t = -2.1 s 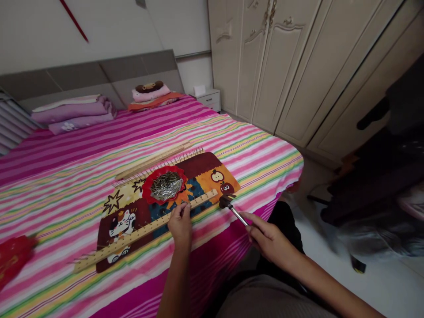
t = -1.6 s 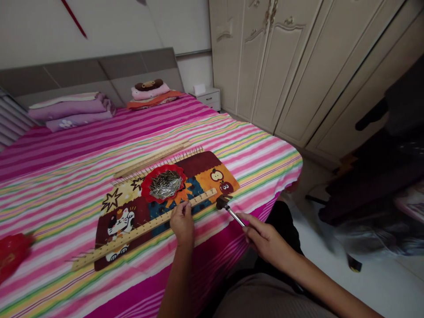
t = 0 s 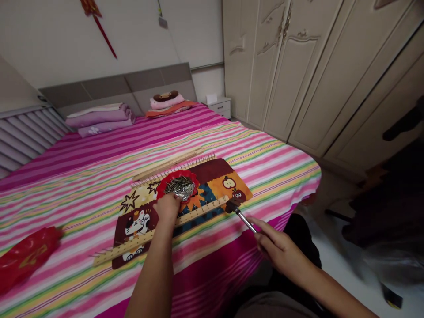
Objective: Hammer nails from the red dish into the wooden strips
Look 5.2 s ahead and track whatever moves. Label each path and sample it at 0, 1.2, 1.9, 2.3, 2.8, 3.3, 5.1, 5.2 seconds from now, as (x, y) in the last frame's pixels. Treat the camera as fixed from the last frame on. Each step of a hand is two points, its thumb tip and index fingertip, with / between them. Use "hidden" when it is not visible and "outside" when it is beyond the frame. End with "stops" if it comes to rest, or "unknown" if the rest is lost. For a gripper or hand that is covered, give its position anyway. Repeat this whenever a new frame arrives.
small hammer with metal shaft: (246, 221) (246, 226) (246, 230) (233, 224) (211, 214) (234, 220) (242, 230) (241, 231)
left hand: (179, 197)/(178, 200) (197, 211)/(193, 208) (194, 211)/(194, 209) (196, 211)/(197, 212) (196, 213)/(198, 213) (186, 211)/(187, 209) (174, 196)/(171, 199) (174, 200)/(173, 201)
right hand: (254, 234)/(244, 218) (254, 237)/(244, 223) (255, 242)/(243, 228) (244, 236)/(231, 223) (219, 223)/(206, 209) (242, 232)/(232, 217) (250, 241)/(239, 227) (249, 242)/(238, 228)

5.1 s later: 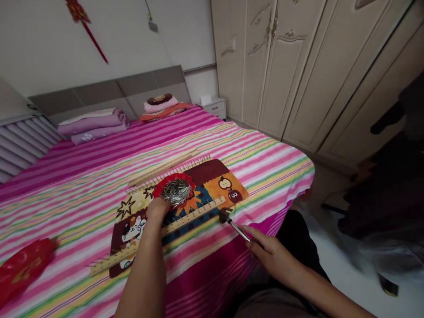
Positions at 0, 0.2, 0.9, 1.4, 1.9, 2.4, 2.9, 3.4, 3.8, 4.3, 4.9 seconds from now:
small hammer with metal shaft: (238, 231) (238, 231) (237, 233) (238, 233) (238, 235) (222, 228) (199, 226) (229, 225) (234, 224) (236, 225) (233, 231)
metal nail: hidden hidden (169, 201) (185, 221) (184, 218) (184, 219) (185, 221) hidden hidden hidden hidden
metal nail: hidden hidden hidden hidden hidden hidden hidden hidden hidden (162, 202) (161, 220)
left hand: (170, 200)/(168, 203) (170, 204)/(169, 205) (172, 203)/(170, 200) (185, 221)/(183, 220) (184, 218)/(185, 218) (186, 219)/(189, 219) (186, 223)/(189, 221) (170, 215)/(172, 212) (170, 202)/(169, 204) (166, 204)/(162, 209) (162, 223)/(161, 216)
right hand: (246, 241)/(235, 227) (245, 242)/(234, 228) (244, 243)/(234, 230) (246, 244)/(235, 231) (245, 245)/(234, 231) (233, 238)/(219, 225) (209, 235)/(193, 223) (236, 236)/(226, 220) (241, 236)/(232, 222) (243, 237)/(233, 221) (239, 243)/(231, 226)

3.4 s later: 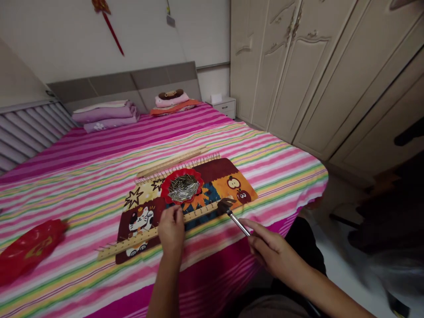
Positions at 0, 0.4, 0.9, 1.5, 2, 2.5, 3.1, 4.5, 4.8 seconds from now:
small hammer with metal shaft: (240, 224) (244, 224) (246, 225) (243, 231) (243, 234) (243, 235) (241, 237) (222, 225) (241, 228)
metal nail: hidden hidden (171, 195) (171, 212) (178, 216) (187, 218) (188, 214) hidden hidden
left hand: (179, 208)/(181, 206) (178, 196)/(177, 197) (174, 197)/(171, 201) (172, 215)/(170, 208) (176, 218)/(178, 218) (185, 219)/(187, 219) (189, 215)/(191, 214) (189, 219)/(189, 216) (169, 198)/(170, 196)
right hand: (247, 236)/(236, 220) (252, 237)/(242, 222) (254, 238)/(243, 221) (250, 244)/(240, 226) (250, 247)/(240, 229) (251, 247)/(239, 231) (249, 250)/(236, 233) (232, 238)/(220, 221) (249, 241)/(239, 224)

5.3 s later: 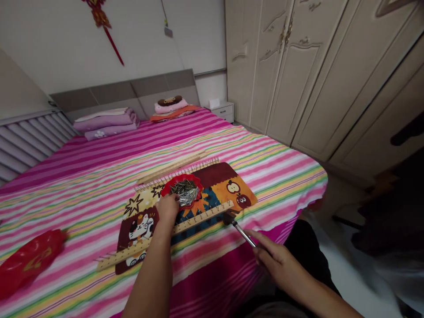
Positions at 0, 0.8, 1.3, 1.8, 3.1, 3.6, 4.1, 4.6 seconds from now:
small hammer with metal shaft: (244, 234) (242, 240) (241, 245) (240, 246) (195, 228) (224, 231) (244, 235) (243, 238)
metal nail: hidden (165, 234) (187, 261) (180, 246) (182, 227) (180, 227) hidden hidden
left hand: (177, 201)/(179, 199) (165, 233)/(163, 237) (184, 267)/(183, 269) (182, 245)/(180, 248) (183, 228)/(186, 227) (183, 228)/(183, 227) (172, 203)/(173, 205) (175, 206)/(174, 207)
right hand: (253, 248)/(241, 231) (249, 253)/(238, 235) (247, 258)/(236, 239) (248, 259)/(236, 241) (206, 238)/(189, 223) (232, 245)/(222, 228) (250, 247)/(241, 232) (251, 250)/(240, 234)

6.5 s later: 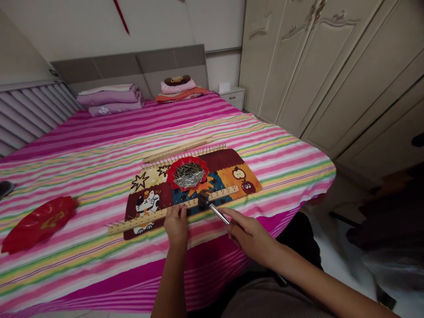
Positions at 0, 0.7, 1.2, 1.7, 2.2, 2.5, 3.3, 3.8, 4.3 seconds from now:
small hammer with metal shaft: (220, 216) (218, 217) (245, 223) (244, 224) (241, 227) (239, 229) (239, 232) (235, 233) (201, 216)
metal nail: hidden hidden hidden (178, 183) (169, 203) (172, 211) (175, 208) stops
left hand: (184, 207)/(186, 209) (183, 209)/(184, 207) (178, 181)/(177, 180) (179, 183)/(179, 184) (166, 204)/(167, 205) (169, 212)/(170, 219) (174, 208)/(175, 210) (176, 207)/(177, 209) (177, 208)/(180, 210)
right hand: (228, 226)/(214, 211) (227, 228)/(214, 212) (252, 233)/(240, 217) (251, 234)/(240, 219) (247, 238)/(235, 223) (246, 241)/(234, 226) (244, 242)/(232, 225) (241, 244)/(227, 227) (210, 224)/(195, 213)

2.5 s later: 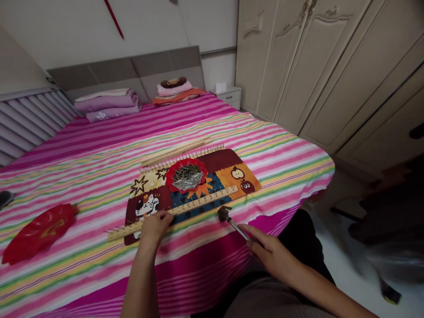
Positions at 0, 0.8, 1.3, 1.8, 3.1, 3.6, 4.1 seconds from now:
small hammer with metal shaft: (239, 230) (238, 233) (234, 233) (200, 218) (245, 222) (242, 226) (240, 230)
metal nail: hidden hidden hidden hidden hidden (168, 201) (163, 214)
left hand: (168, 216)/(170, 222) (173, 211)/(174, 213) (175, 210)/(177, 212) (177, 211)/(179, 213) (181, 184)/(182, 186) (166, 202)/(165, 198) (163, 215)/(161, 212)
right hand: (246, 241)/(233, 226) (244, 243)/(232, 226) (241, 244)/(227, 228) (209, 226)/(194, 216) (252, 232)/(243, 219) (247, 236)/(237, 223) (244, 242)/(235, 227)

